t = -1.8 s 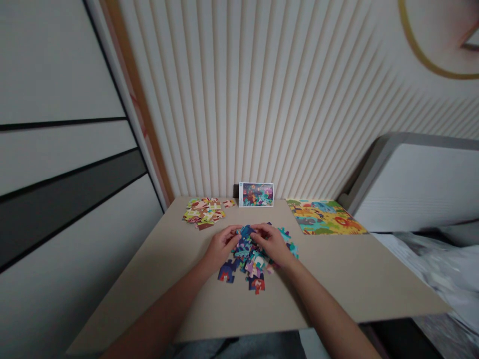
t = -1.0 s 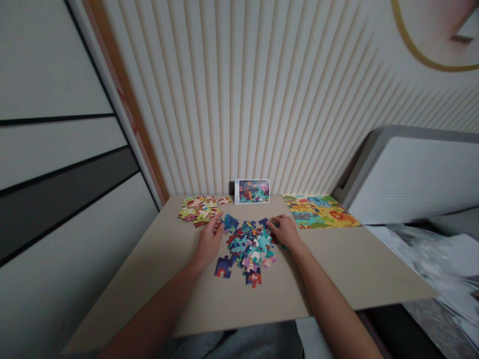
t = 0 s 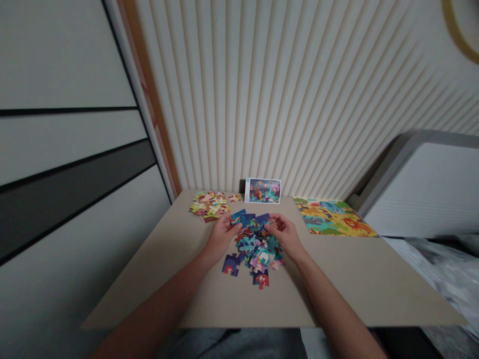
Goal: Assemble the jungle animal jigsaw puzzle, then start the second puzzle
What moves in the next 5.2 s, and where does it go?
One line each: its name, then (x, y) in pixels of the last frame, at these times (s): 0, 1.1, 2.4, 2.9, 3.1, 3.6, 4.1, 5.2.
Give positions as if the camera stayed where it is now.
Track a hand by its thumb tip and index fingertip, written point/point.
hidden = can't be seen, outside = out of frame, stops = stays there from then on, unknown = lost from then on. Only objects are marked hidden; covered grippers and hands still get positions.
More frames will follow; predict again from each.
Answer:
blue puzzle piece: (239, 217) (251, 229) hidden hidden hidden hidden hidden hidden
dark indigo puzzle piece: hidden (257, 229) hidden hidden hidden (321, 248) stops
turquoise puzzle piece: hidden hidden (289, 232) (289, 229) (289, 228) (256, 227) (249, 228) (243, 226)

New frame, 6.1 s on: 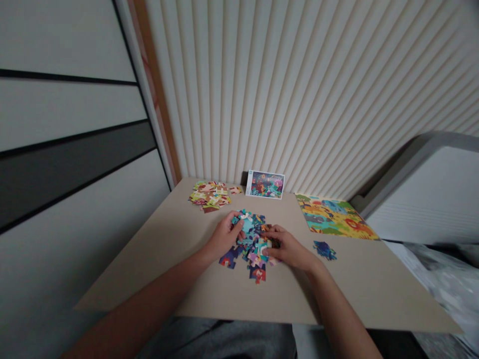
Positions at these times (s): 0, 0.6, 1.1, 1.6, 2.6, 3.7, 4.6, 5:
turquoise puzzle piece: (245, 223) (248, 232) (248, 232) (248, 232) (249, 231) (221, 232) (211, 230) (211, 230)
pale mint and white puzzle piece: (264, 248) (271, 233) (281, 217) (313, 242) (316, 240) hidden hidden hidden
teal and lilac puzzle piece: hidden hidden hidden hidden (263, 232) (288, 226) (315, 239) (315, 239)
left hand: (245, 221)/(244, 217) (251, 229)/(253, 224) (250, 229)/(252, 224) (249, 228)/(252, 223) (252, 231)/(254, 225) (217, 224)/(220, 221) (248, 229)/(249, 220) (246, 229)/(248, 225)
right hand: (262, 253)/(259, 238) (272, 229)/(267, 223) (286, 221)/(288, 210) (314, 227)/(312, 232) (268, 235)/(264, 229) (294, 221)/(288, 220) (271, 233)/(272, 229) (272, 232)/(273, 227)

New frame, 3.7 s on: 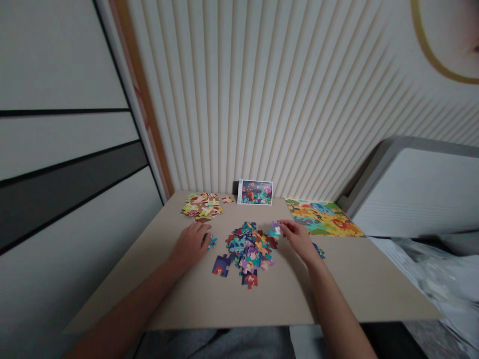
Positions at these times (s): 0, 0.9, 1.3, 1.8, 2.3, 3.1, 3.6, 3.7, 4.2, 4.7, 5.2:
teal and lilac puzzle piece: (275, 230) (299, 241) stops
orange patterned puzzle piece: hidden hidden (260, 242) (260, 242) (260, 242) (267, 232) (261, 234) (266, 232) (264, 229) (256, 235) (262, 228)
left hand: (210, 235)/(213, 231) (240, 237)/(241, 228) (238, 237)/(241, 233) (247, 248)/(260, 241) (251, 266)/(256, 269) (250, 247)/(252, 241) (248, 239)/(247, 227) (247, 239)/(245, 227) (247, 236)/(242, 226) (251, 243)/(246, 229) (249, 240)/(247, 228)
right hand: (282, 225)/(278, 225) (262, 239)/(264, 235) (263, 237)/(264, 233) (262, 239)/(258, 232) (278, 237)/(276, 231) (267, 231)/(265, 232) (266, 229)/(262, 236) (270, 225)/(265, 234) (270, 228)/(264, 224) (260, 238)/(256, 231) (265, 232)/(265, 229)

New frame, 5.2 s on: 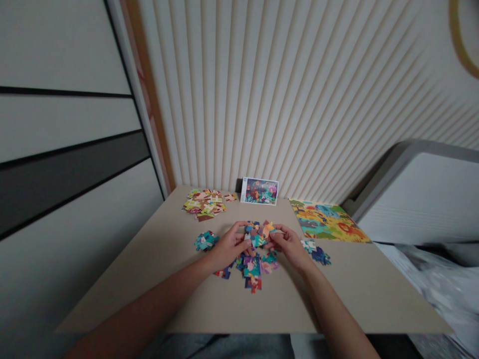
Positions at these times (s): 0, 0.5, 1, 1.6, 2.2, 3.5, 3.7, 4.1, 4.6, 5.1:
orange patterned puzzle piece: (267, 229) (268, 227) (257, 232) (259, 238) (295, 243) hidden hidden hidden hidden hidden
teal multicolored puzzle piece: (254, 237) (252, 235) (253, 238) (257, 245) (289, 248) hidden hidden hidden hidden hidden
blue and purple puzzle piece: hidden hidden hidden hidden hidden (272, 224) (272, 224) (267, 232) hidden hidden
navy and orange puzzle piece: hidden hidden hidden (245, 234) (245, 229) (243, 228) (244, 229) (248, 233) (235, 235) (181, 236)
left hand: (254, 242)/(251, 229) (250, 237)/(246, 226) (250, 237)/(247, 226) (252, 239)/(252, 236) (251, 235)/(249, 231) (246, 228)/(248, 226) (246, 229)/(250, 226) (250, 235)/(251, 229) (250, 237)/(246, 234) (195, 240)/(190, 241)
right hand: (271, 234)/(270, 230) (274, 231)/(270, 224) (265, 237)/(260, 235) (262, 242)/(256, 240) (294, 246)/(291, 247) (277, 226)/(277, 225) (278, 227)/(278, 226) (270, 232)/(271, 232) (254, 245)/(258, 250) (253, 250)/(250, 250)

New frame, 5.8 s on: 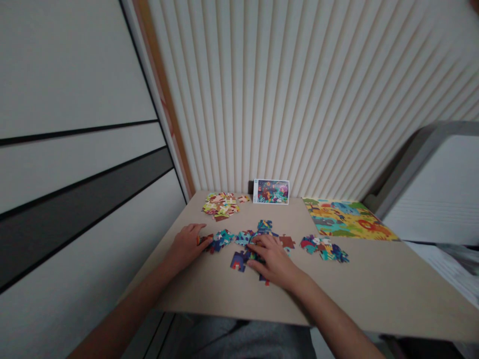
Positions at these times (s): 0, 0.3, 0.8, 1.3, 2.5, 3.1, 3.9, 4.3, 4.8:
navy and orange puzzle piece: (202, 240) (199, 244) (192, 252) stops
purple mermaid puzzle piece: (239, 261) (240, 263) (326, 252) (332, 254) (332, 254) hidden hidden hidden hidden
pink puzzle piece: hidden hidden hidden (261, 273) (261, 273) (266, 290) (257, 293) (245, 272) (239, 282)
left hand: (211, 238)/(206, 227) (203, 233)/(197, 217) (246, 273)/(253, 263) (255, 279)/(264, 267) (258, 287)/(268, 281) (257, 287)/(268, 280) (253, 282)/(254, 267) (242, 267)/(243, 253) (247, 274)/(250, 258)
right hand: (250, 263)/(247, 247) (240, 269)/(242, 255) (331, 247)/(330, 244) (273, 262)/(271, 250) (294, 260)/(291, 253) (273, 273)/(275, 264) (275, 270)/(275, 255) (283, 265)/(283, 266) (261, 273)/(262, 266)

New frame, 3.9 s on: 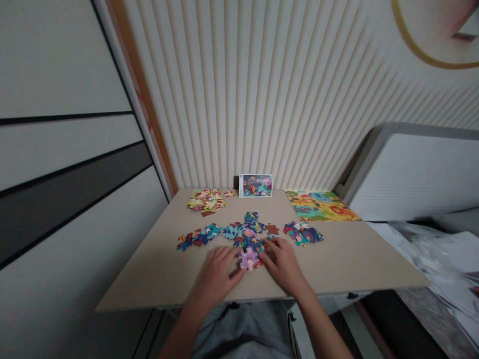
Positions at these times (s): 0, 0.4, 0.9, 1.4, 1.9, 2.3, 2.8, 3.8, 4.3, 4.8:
pink puzzle piece: (249, 259) (237, 247) (233, 253) (227, 248) (229, 255) (232, 254) (216, 245) hidden hidden hidden
red and navy mermaid puzzle piece: (257, 263) (257, 263) (260, 263) (264, 263) (250, 259) (264, 256) (291, 230) hidden hidden hidden
teal and pink puzzle piece: hidden hidden hidden hidden hidden hidden (268, 243) (239, 254) (186, 240) (189, 241)
left hand: (242, 267)/(243, 253) (231, 256)/(232, 242) (237, 261)/(239, 246) (231, 256)/(233, 242) (239, 264)/(242, 248) (236, 261)/(239, 248) (217, 248)/(217, 235) (240, 260)/(240, 260) (189, 242)/(180, 236) (219, 262)/(225, 253)
right hand: (262, 254)/(262, 241) (269, 249)/(269, 250) (250, 258)/(250, 252) (266, 266)/(264, 258) (254, 260)/(251, 252) (271, 249)/(267, 242) (294, 237)/(293, 233) (254, 252)/(249, 243) (272, 234)/(276, 230) (275, 234)/(278, 225)

